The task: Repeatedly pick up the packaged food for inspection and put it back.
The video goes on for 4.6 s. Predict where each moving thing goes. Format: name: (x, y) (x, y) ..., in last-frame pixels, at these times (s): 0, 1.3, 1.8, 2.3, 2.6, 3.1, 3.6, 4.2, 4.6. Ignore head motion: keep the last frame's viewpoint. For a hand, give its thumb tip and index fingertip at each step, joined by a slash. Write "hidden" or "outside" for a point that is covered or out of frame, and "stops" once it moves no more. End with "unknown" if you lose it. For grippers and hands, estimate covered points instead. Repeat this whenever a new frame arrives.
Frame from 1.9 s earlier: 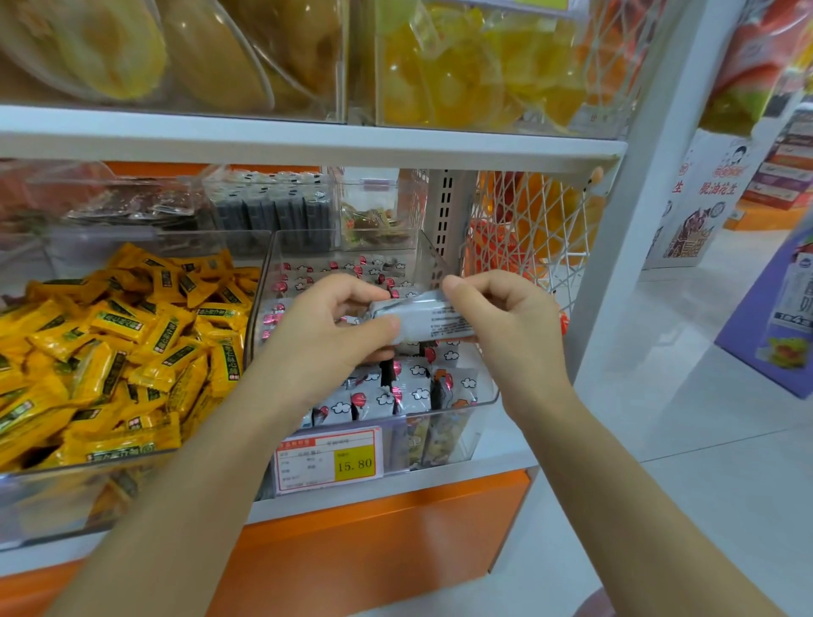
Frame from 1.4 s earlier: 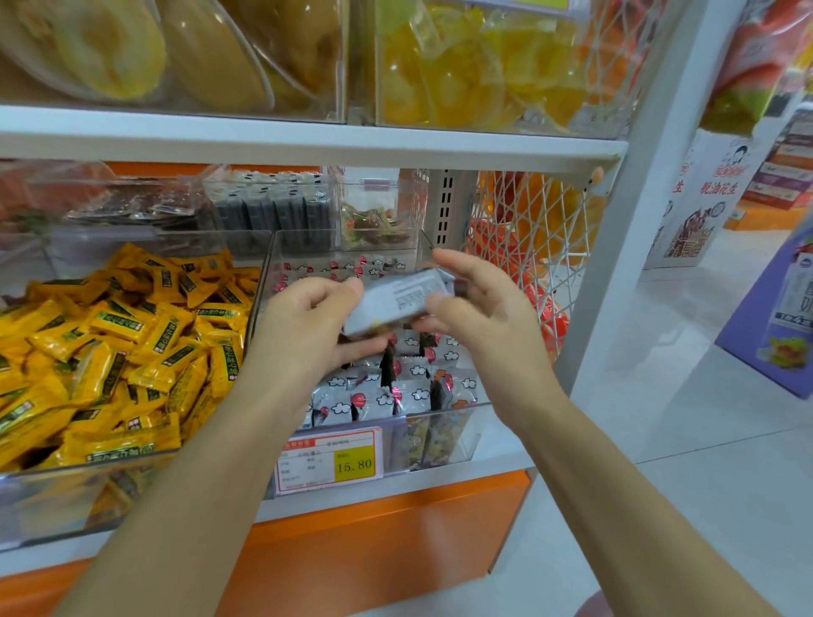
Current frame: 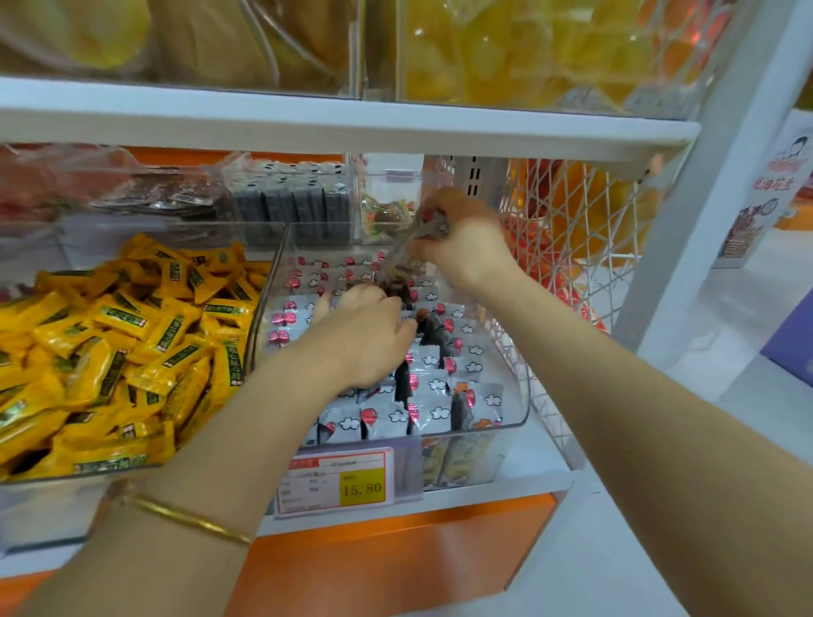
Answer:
silver cartoon snack bar: hidden (405, 232) (435, 295) (411, 284) (430, 281) (436, 275) (431, 286) (438, 322) (440, 333)
left hand: (409, 310)/(397, 311) (370, 290)/(367, 277) (354, 292)/(370, 287) (321, 262)/(344, 292) (338, 275)/(355, 305) (356, 302)/(375, 285) (368, 285)/(372, 270) (391, 307)/(393, 278) (396, 305)/(388, 319)
right hand: (411, 238)/(417, 213) (431, 191)/(427, 199) (502, 279)/(503, 297) (476, 298)/(467, 282) (503, 287)/(505, 292) (510, 282)/(507, 280) (506, 282)/(501, 275) (479, 291)/(477, 300) (477, 287)/(474, 307)

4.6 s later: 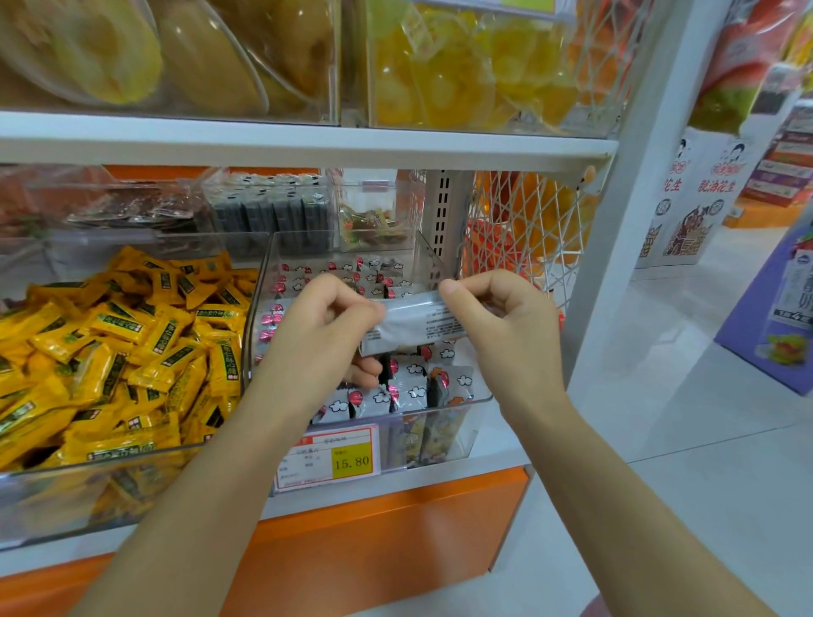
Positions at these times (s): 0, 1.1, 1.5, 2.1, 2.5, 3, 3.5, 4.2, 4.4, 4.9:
silver cartoon snack bar: (414, 322) (452, 257) (457, 258) (420, 234) (375, 251) (366, 272) hidden hidden hidden hidden
silver cartoon snack bar: hidden hidden hidden hidden hidden hidden hidden (387, 253) (396, 286) (394, 291)
left hand: (375, 299)/(368, 312) (365, 278)/(352, 264) (385, 285)/(364, 290) (382, 292)/(372, 304) (383, 302)/(373, 304) (373, 305)/(359, 287) (370, 312)/(357, 289) (365, 285)/(335, 227) (360, 301)/(343, 255) (344, 283)/(336, 300)
right hand: (444, 280)/(442, 298) (461, 246)/(476, 238) (466, 246)/(486, 244) (421, 225)/(435, 218) (375, 237)/(377, 223) (358, 277)/(361, 267) (365, 242)/(370, 242) (431, 220)/(429, 224) (444, 266)/(446, 277) (440, 279)/(425, 278)

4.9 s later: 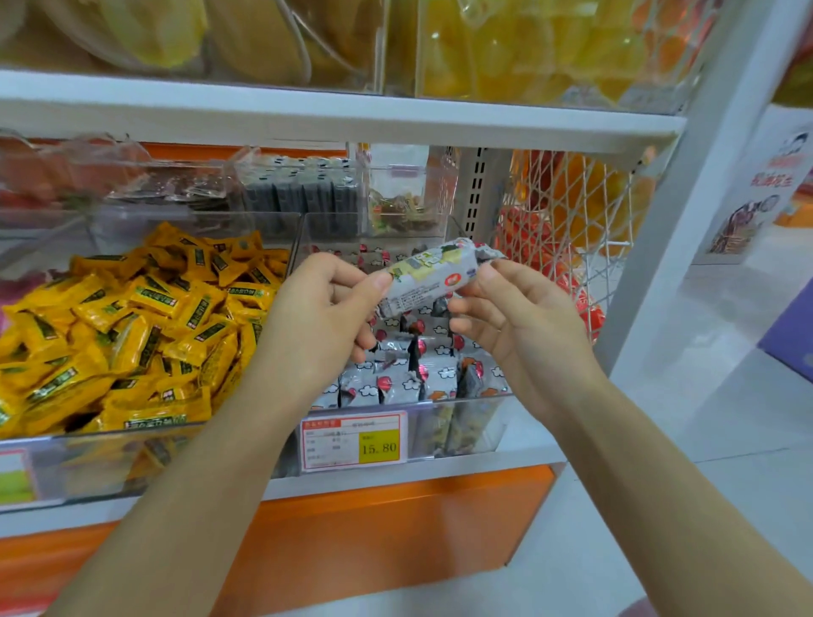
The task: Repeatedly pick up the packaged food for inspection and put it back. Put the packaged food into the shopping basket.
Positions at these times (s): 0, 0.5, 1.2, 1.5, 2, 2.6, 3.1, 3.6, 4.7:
silver cartoon snack bar: (429, 276) (429, 282) (424, 282) (442, 310) (441, 300) (430, 288) (86, 356) outside outside
left hand: (378, 265)/(368, 282) (372, 282)/(382, 296) (435, 284)/(433, 258) (440, 289)/(463, 282) (433, 294)/(456, 275) (404, 322)/(438, 252) (125, 377)/(84, 334) outside outside
right hand: (479, 265)/(461, 264) (464, 273)/(475, 257) (454, 276)/(436, 253) (454, 266)/(425, 273) (455, 276)/(418, 267) (458, 277)/(407, 244) (180, 290)/(121, 298) outside outside

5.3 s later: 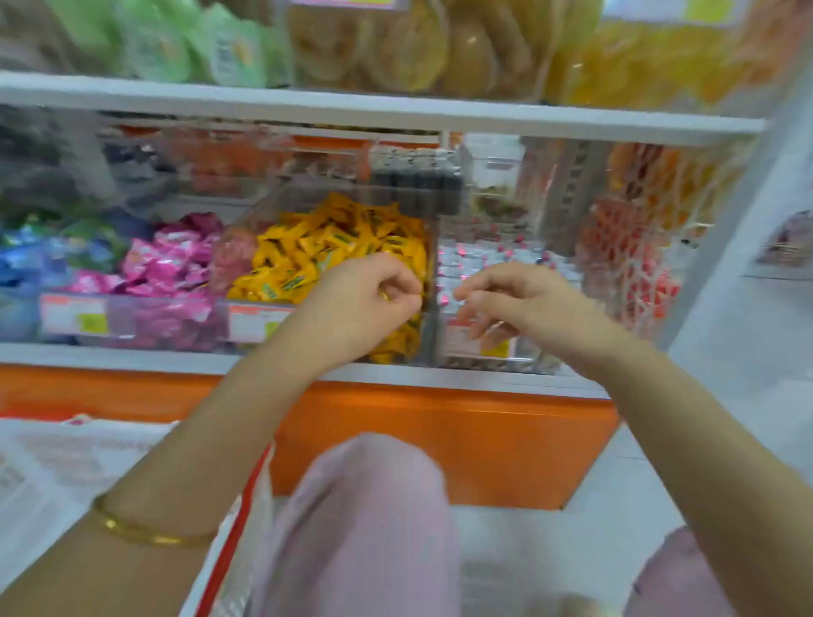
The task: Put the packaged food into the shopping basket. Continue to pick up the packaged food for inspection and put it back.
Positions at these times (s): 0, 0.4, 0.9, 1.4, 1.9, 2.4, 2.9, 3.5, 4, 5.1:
silver cartoon snack bar: (570, 324) (570, 324) (577, 314) (583, 223) (562, 216) (584, 218) (568, 219) (571, 232) (572, 241) (622, 234)
left hand: (416, 300)/(420, 295) (546, 265)/(532, 260) (546, 287)/(536, 266) (527, 226)/(534, 233) (483, 208)/(491, 238) (526, 245)/(539, 246) (512, 232)/(523, 206) (536, 247)/(540, 222) (539, 236)/(522, 257) (572, 250)/(555, 217)
right hand: (465, 299)/(453, 302) (591, 265)/(580, 257) (566, 289)/(573, 292) (619, 219)/(615, 227) (599, 242)/(592, 234) (612, 237)/(611, 229) (604, 230)/(588, 233) (586, 241)/(587, 228) (579, 237)/(580, 243) (632, 230)/(630, 223)

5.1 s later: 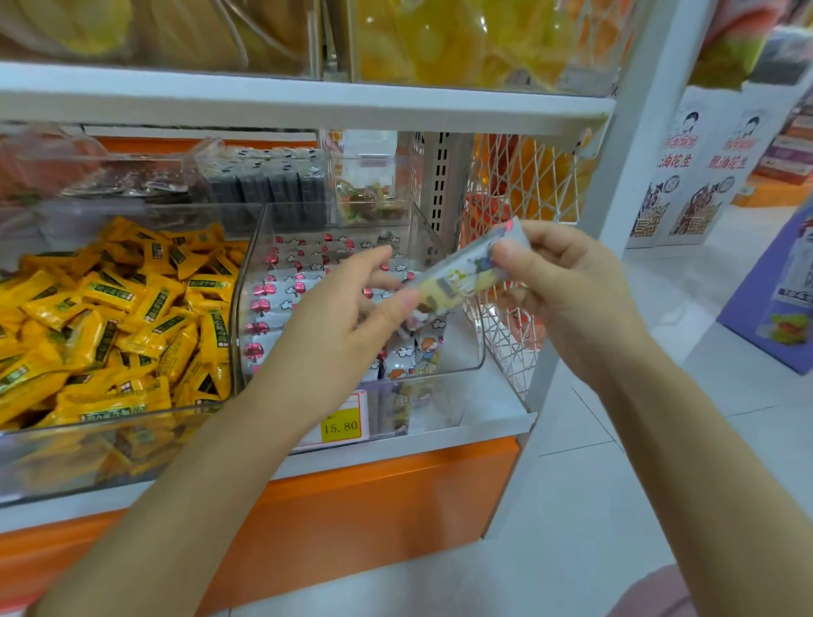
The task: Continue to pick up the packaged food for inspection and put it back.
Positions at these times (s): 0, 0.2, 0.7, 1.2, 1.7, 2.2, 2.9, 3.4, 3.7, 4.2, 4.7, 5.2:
silver cartoon snack bar: (462, 272) (470, 303) (426, 387) (422, 372) stops
silver cartoon snack bar: hidden hidden hidden (428, 320) (449, 267) (397, 259) (408, 247) (405, 252) (389, 251) (396, 273) (388, 284) (395, 263)
left hand: (416, 288)/(397, 236) (407, 338)/(408, 300) (392, 325)/(402, 321) (384, 322)/(392, 319) (389, 297)/(385, 260) (335, 254)/(339, 264) (350, 278)/(345, 237) (365, 274)/(358, 245) (349, 264)/(348, 238) (368, 271)/(372, 241) (356, 268)/(358, 284) (342, 243)/(367, 268)
right hand: (490, 248)/(486, 239) (480, 271)/(486, 251) (421, 347)/(413, 341) (416, 312)/(412, 293) (488, 222)/(492, 231) (449, 266)/(442, 252) (463, 263)/(462, 240) (452, 262)/(470, 240) (456, 260)/(449, 239) (439, 252)/(436, 243) (416, 247)/(424, 256) (435, 265)/(424, 223)

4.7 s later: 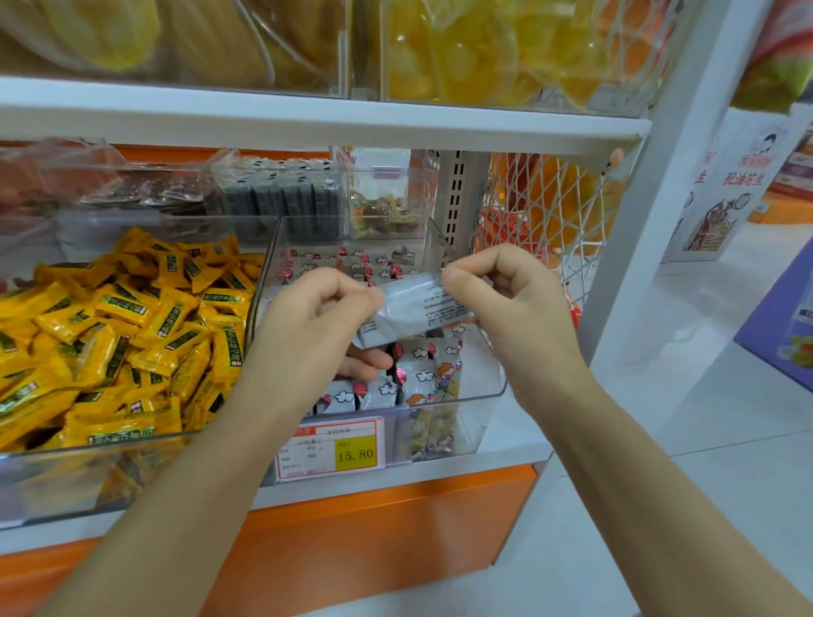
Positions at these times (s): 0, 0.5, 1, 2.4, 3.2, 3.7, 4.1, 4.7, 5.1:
silver cartoon snack bar: (412, 309) (420, 287) (510, 274) (450, 360) (456, 353) stops
silver cartoon snack bar: hidden hidden hidden hidden (448, 317) (453, 270) (404, 273) (410, 269) (419, 266)
left hand: (376, 289)/(378, 305) (363, 263)/(387, 289) (457, 346)/(445, 321) (406, 338)/(425, 343) (399, 325)/(423, 328) (395, 284)/(396, 259) (325, 263)/(342, 281) (348, 285)/(346, 264) (371, 290)/(379, 264)
right hand: (440, 270)/(448, 280) (460, 289)/(448, 244) (525, 249)/(528, 244) (449, 343)/(427, 341) (454, 281)/(454, 287) (522, 237)/(526, 244) (455, 277)/(458, 262) (470, 261)/(470, 269) (479, 261)/(476, 265)

